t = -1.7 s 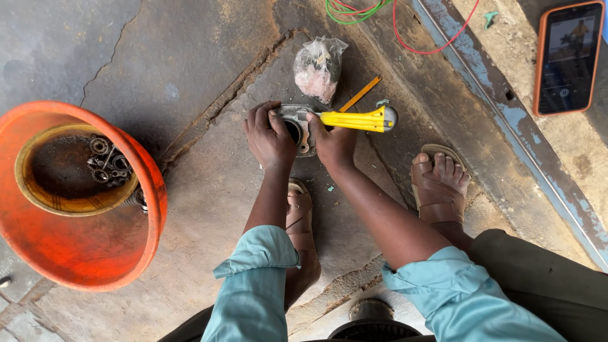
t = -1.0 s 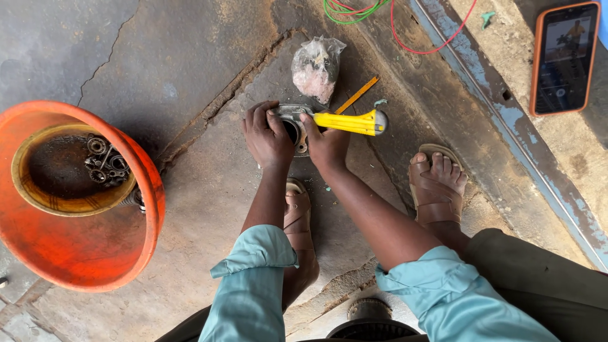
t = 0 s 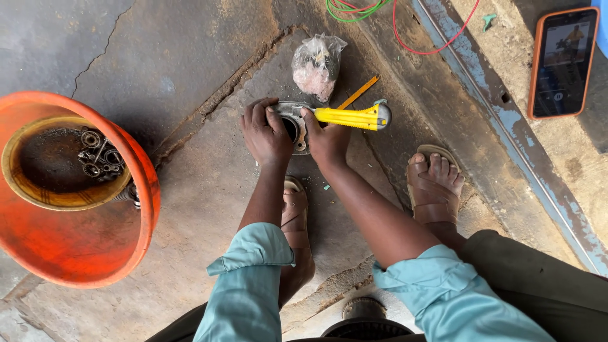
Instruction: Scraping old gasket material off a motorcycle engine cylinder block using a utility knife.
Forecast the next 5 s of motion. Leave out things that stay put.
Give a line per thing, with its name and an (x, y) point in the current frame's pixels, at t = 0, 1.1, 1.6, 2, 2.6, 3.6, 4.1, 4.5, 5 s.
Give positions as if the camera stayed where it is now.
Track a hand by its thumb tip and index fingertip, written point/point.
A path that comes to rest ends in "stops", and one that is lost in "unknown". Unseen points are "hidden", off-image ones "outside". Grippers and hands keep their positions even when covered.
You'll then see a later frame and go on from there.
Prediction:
yellow utility knife: (344, 117) (347, 119) (340, 115) (347, 118) (345, 111) (349, 105) (348, 111) (352, 111) (344, 109)

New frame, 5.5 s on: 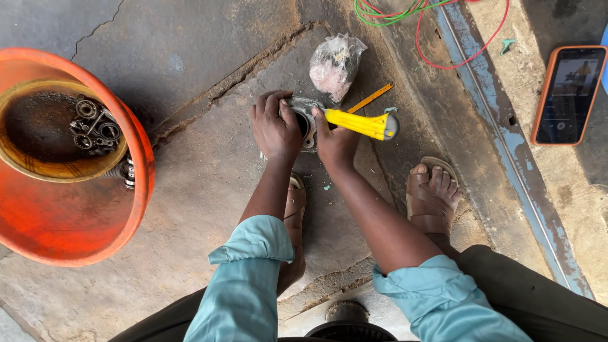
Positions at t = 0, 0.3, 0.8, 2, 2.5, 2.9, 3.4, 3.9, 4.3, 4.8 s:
yellow utility knife: (352, 122) (351, 123) (355, 125) (354, 123) (353, 123) (352, 122) (366, 118) (350, 93) (350, 81) (352, 79)
right hand: (313, 111)/(321, 118) (314, 111)/(320, 116) (315, 112)/(320, 118) (315, 111)/(322, 116) (314, 110)/(321, 114) (313, 110)/(322, 115) (320, 109)/(330, 112) (316, 111)/(329, 116) (315, 107)/(328, 107) (318, 104)/(334, 108)

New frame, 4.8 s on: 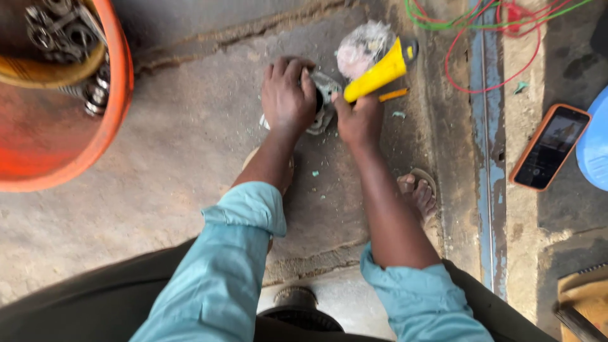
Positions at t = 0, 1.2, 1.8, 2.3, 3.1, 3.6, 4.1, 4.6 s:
yellow utility knife: (373, 78) (395, 101) (390, 94) (395, 98) (381, 98) (378, 97) (375, 85) (377, 79)
right hand: (333, 90)/(345, 99) (346, 95)/(349, 104) (344, 95)/(349, 105) (341, 101)/(349, 111) (339, 97)/(342, 113) (337, 89)/(341, 98) (336, 82)/(341, 88) (335, 79)/(343, 85)

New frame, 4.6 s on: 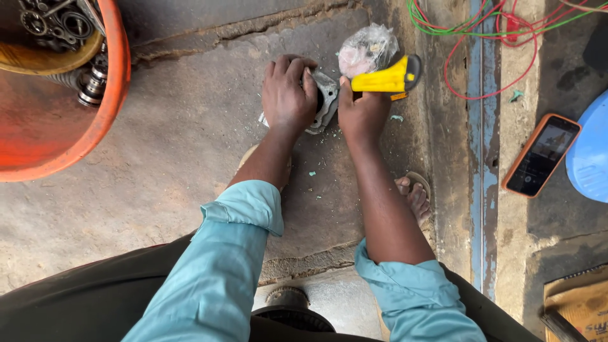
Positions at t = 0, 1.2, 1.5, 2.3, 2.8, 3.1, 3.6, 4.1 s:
yellow utility knife: (378, 81) (379, 88) (382, 89) (397, 94) (389, 108) (403, 119) (400, 119) (417, 101)
right hand: (337, 79)/(344, 85) (338, 89)/(351, 93) (346, 87)/(354, 90) (356, 90)/(362, 96) (354, 99)/(357, 115) (370, 101)/(363, 111) (361, 107)/(355, 118) (371, 86)/(365, 97)

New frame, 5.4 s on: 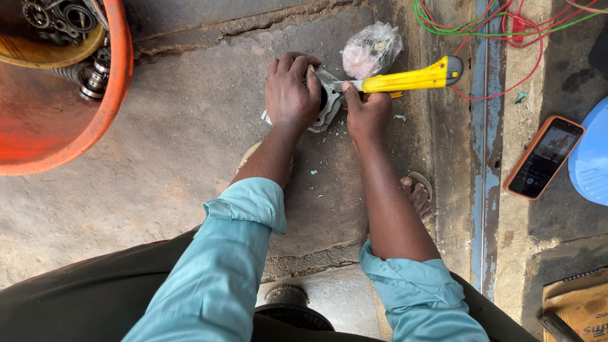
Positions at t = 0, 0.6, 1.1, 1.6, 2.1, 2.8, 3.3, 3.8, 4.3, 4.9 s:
yellow utility knife: (401, 80) (399, 80) (398, 79) (401, 76) (396, 76) (393, 76) (394, 75) (395, 85) (393, 89) (387, 92)
right hand: (346, 84)/(349, 87) (347, 83)/(349, 85) (346, 84)/(347, 89) (347, 85)/(350, 84) (344, 82)/(347, 87) (342, 82)/(345, 90) (341, 84)/(346, 96) (346, 90)/(350, 100) (340, 95)/(345, 101) (342, 96)/(347, 108)

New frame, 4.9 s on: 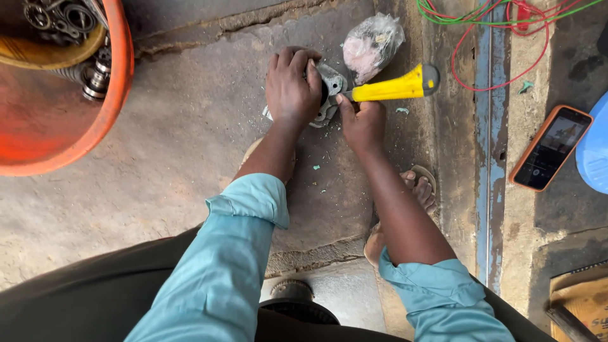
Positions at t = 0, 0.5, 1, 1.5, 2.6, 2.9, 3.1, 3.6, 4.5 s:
yellow utility knife: (388, 89) (384, 96) (430, 93) (416, 112) (400, 89) (394, 81) (394, 79) (394, 77) (391, 69)
left hand: (311, 67)/(315, 60) (310, 66)/(314, 60) (311, 66)/(315, 60) (321, 77)/(321, 72) (303, 112)/(297, 57) (314, 122)/(297, 56) stops
right hand: (343, 94)/(348, 106) (339, 101)/(350, 115) (372, 85)/(372, 89) (371, 90)/(373, 78) (347, 93)/(354, 85) (341, 88)/(348, 85) (342, 86)/(347, 83) (342, 85)/(346, 83) (341, 80)/(344, 77)

